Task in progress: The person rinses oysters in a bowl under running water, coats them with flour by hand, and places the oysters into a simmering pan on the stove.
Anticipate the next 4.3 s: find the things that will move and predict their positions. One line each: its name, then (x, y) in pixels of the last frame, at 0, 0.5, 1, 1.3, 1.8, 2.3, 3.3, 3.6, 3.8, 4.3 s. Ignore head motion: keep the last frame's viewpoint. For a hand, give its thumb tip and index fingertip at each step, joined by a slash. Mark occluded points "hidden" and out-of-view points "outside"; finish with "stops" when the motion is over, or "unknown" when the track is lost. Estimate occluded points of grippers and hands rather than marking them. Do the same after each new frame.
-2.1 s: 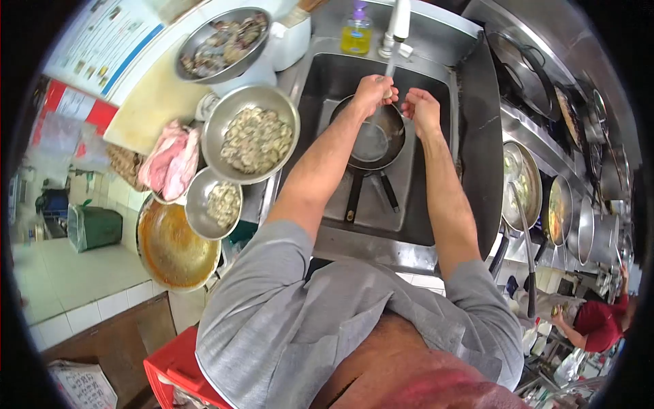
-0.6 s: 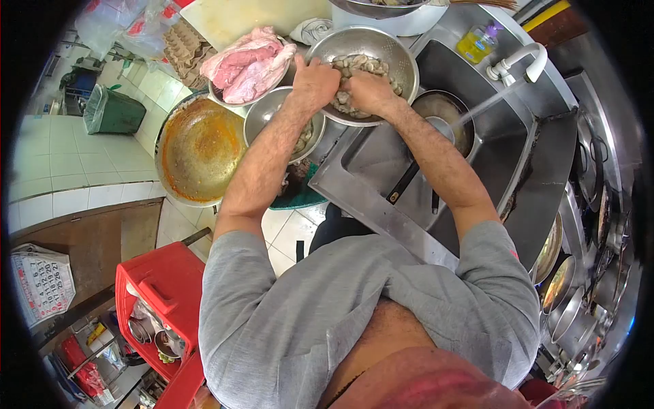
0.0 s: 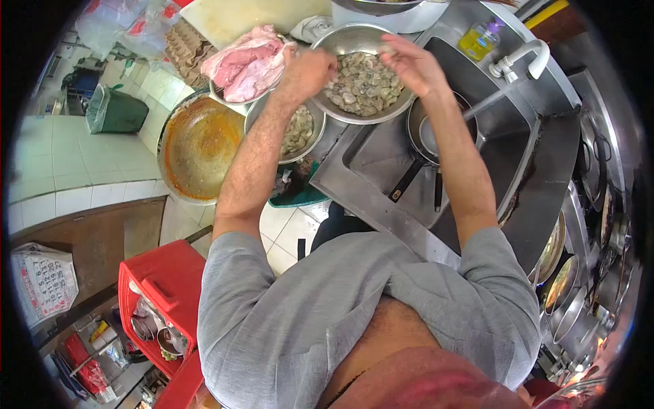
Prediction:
small steel mixing bowl of oysters: (288, 127) (288, 127) (288, 127) (288, 127) (288, 127) (288, 127) (361, 166) (409, 180) (427, 185) (435, 181)
raw shucked oyster: (333, 70) (489, 93) (496, 110) (475, 112) (314, 150) hidden hidden hidden hidden hidden
faucet handle: (510, 77) (510, 77) (510, 77) (510, 77) (510, 77) (510, 77) (514, 81) (527, 102) hidden hidden
left hand: (333, 73)/(330, 67) (491, 86)/(490, 87) (499, 101)/(496, 99) (475, 116)/(476, 112) (318, 143)/(318, 138) (254, 138)/(231, 129) (316, 168)/(314, 158) (382, 169)/(382, 160) (400, 173)/(402, 165) (416, 166)/(417, 162)
right hand: (394, 44)/(383, 37) (501, 82)/(500, 81) (503, 104)/(501, 101) (487, 112)/(484, 109) (348, 94)/(345, 85) (464, 73)/(467, 68) (516, 88)/(513, 87) (435, 192)/(428, 162) (418, 198)/(408, 178) (450, 191)/(438, 177)

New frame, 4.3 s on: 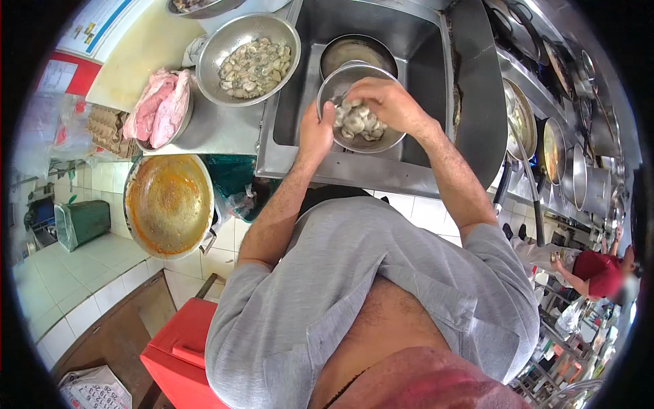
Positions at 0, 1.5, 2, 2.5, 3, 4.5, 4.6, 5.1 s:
small steel mixing bowl of oysters: (361, 108) (346, 126) (378, 142) (462, 282) (483, 331) (511, 332) stops
orange stove knob: hidden hidden hidden hidden (522, 215) (508, 193) stops
left hand: (331, 104)/(333, 101) (312, 128)/(314, 126) (354, 116)/(359, 112) (472, 263)/(471, 261) (497, 244)/(491, 239) (509, 190)/(506, 189) (510, 191)/(507, 190) (512, 195)/(508, 196)
right hand: (372, 104)/(352, 97) outside (435, 154)/(431, 149) (473, 304)/(471, 289) (471, 343)/(477, 338) (502, 341)/(502, 338) stops

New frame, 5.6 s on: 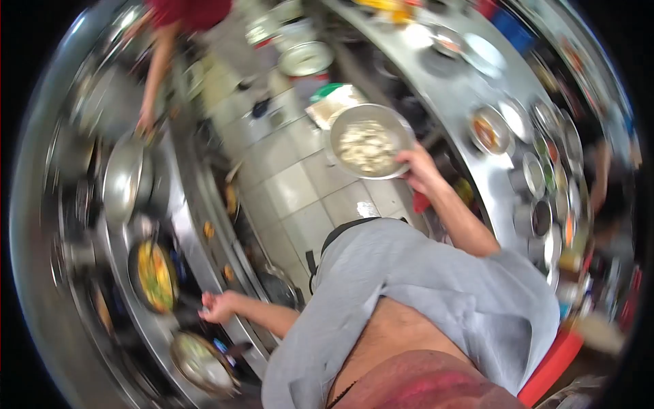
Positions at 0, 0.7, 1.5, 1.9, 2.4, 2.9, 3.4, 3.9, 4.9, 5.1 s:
small steel mixing bowl of oysters: (372, 141) (450, 159) (513, 235) (537, 269) (556, 290) (565, 280) (566, 279) (565, 274) (569, 280) (568, 279)
left hand: (199, 312)/(204, 302) (420, 148)/(427, 146) (509, 208)/(508, 215) (540, 247)/(536, 251) (557, 274)/(552, 268) (567, 262)/(563, 256) (568, 264)/(564, 252) (568, 255)/(564, 259) (574, 261)/(570, 264) (573, 259)/(568, 263)
right hand: (397, 157)/(396, 138) (468, 182)/(469, 159) (508, 239)/(510, 224) (550, 268)/(554, 262) (545, 295)/(546, 283) (578, 276)/(585, 268) (552, 288)/(558, 266) (573, 277)/(575, 269) (569, 279)/(572, 270) (573, 279)/(577, 273)

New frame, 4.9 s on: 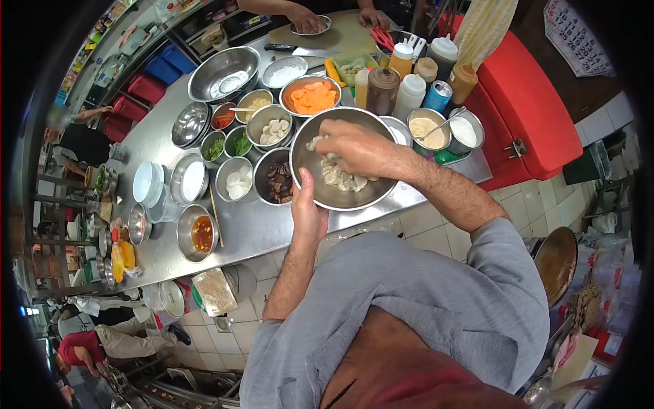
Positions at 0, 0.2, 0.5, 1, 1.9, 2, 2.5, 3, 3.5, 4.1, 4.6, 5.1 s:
small steel mixing bowl of oysters: (344, 160) (344, 159) (340, 158) (313, 162) (245, 192) (240, 193) (239, 193) (254, 180) (269, 169) (254, 174) (258, 174) (271, 168)
white plastic spoon: hidden hidden hidden hidden (339, 152) (339, 150) (337, 152) (340, 148) (314, 131) (337, 148) (341, 146) (318, 129)
left hand: (301, 169)/(318, 157) (299, 170)/(318, 157) (298, 169)/(316, 155) (268, 185)/(287, 167) (209, 215)/(227, 196) (206, 212)/(224, 196) (208, 210)/(223, 195) (222, 195)/(235, 183) (234, 182)/(247, 169) (221, 190)/(240, 177) (226, 190)/(238, 177) (238, 182)/(251, 170)
right hand: (343, 159)/(328, 155) (339, 155)/(328, 149) (332, 144)/(324, 137) (380, 124)/(377, 115) (339, 152)/(353, 142) (340, 152)/(353, 142) (340, 148)/(340, 150) (357, 147)/(353, 147) (350, 134)/(344, 133) (345, 148)/(346, 147) (362, 146)/(359, 147) (357, 138)/(349, 137)

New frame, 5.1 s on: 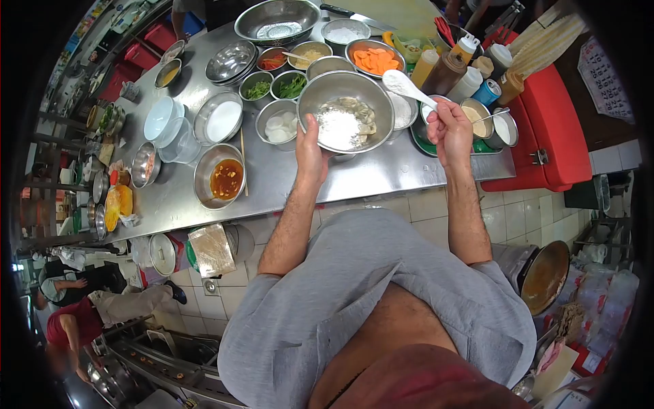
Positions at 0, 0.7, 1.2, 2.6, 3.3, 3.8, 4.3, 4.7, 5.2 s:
small steel mixing bowl of oysters: (345, 111) (346, 116) (318, 139) (251, 381) (248, 389) (246, 375) (241, 369) (243, 376) (261, 393)
white plastic spoon: (404, 86) (405, 102) hidden hidden hidden hidden hidden hidden hidden
left hand: (309, 116)/(318, 110) (309, 120)/(318, 114) (279, 151)/(288, 136) (262, 397)/(255, 387) (268, 401)/(260, 393) (263, 397)/(255, 386) (255, 392)/(247, 380) (260, 394)/(253, 384) (281, 406)/(276, 395)
right hand: (442, 104)/(433, 102) (428, 109)/(421, 107) (324, 171)/(290, 148) (261, 368)/(256, 379) (255, 387)/(258, 399) (257, 372)/(260, 382) (249, 373)/(238, 379) (247, 373)/(248, 381) (274, 383)/(279, 394)

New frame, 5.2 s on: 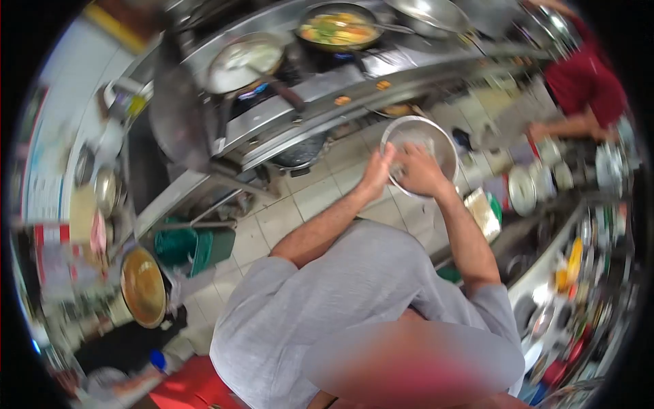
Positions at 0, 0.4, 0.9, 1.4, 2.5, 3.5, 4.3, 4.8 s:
small steel mixing bowl of oysters: (419, 156) (383, 174) (271, 204) (176, 220) (147, 216) (145, 199) stops
left hand: (388, 144)/(395, 149) (349, 169)/(362, 166) (244, 222)/(252, 211) (162, 238)/(170, 224) (136, 236)/(143, 227) (132, 216)/(141, 206) stops
right hand: (404, 180)/(393, 157) (384, 169)/(370, 157) (282, 218)/(254, 192) (187, 228)/(170, 228) (134, 222)/(125, 231) (143, 203)/(136, 203) (143, 196)/(135, 198) (151, 212)/(141, 192)

